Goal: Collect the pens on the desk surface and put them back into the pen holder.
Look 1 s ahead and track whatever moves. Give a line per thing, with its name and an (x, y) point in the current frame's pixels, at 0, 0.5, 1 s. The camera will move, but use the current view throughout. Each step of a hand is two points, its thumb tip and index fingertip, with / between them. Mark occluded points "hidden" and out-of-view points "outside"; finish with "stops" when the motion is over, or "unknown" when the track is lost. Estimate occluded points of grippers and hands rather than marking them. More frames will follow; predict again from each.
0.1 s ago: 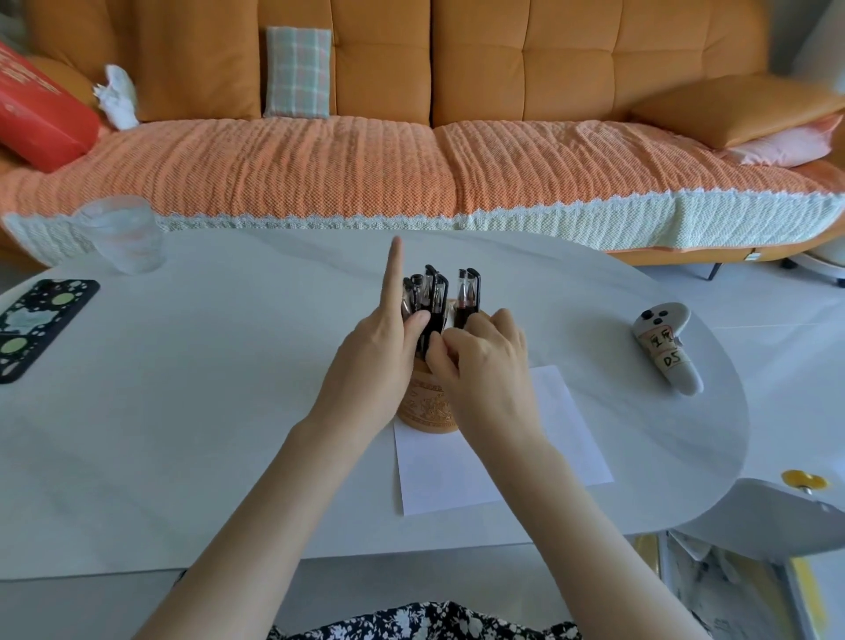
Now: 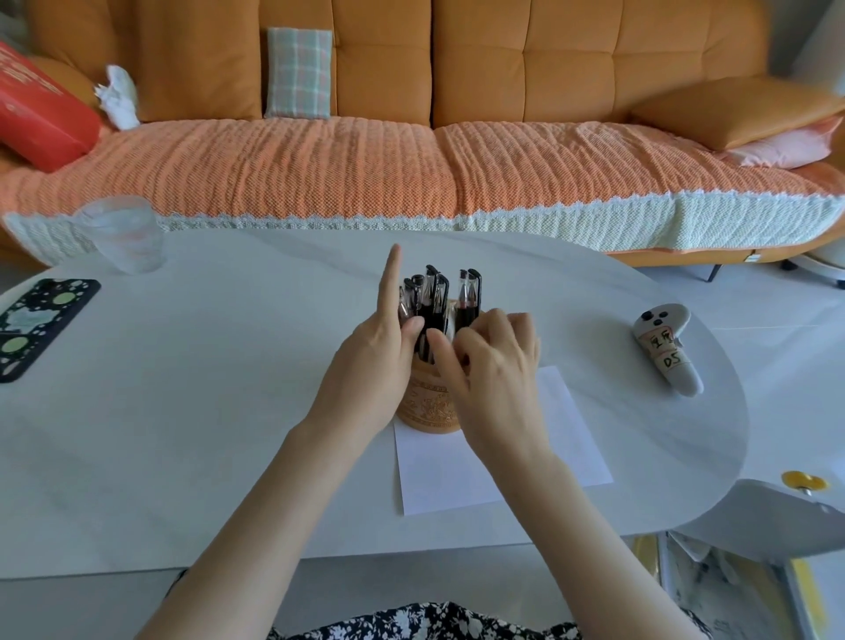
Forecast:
wooden pen holder with pens: (437, 373) (440, 370) (439, 306)
left hand: (423, 311)/(397, 235) (422, 389)/(376, 335) (436, 481)/(422, 384)
right hand: (438, 329)/(458, 370) (412, 391)/(476, 300) (424, 326)/(463, 253)

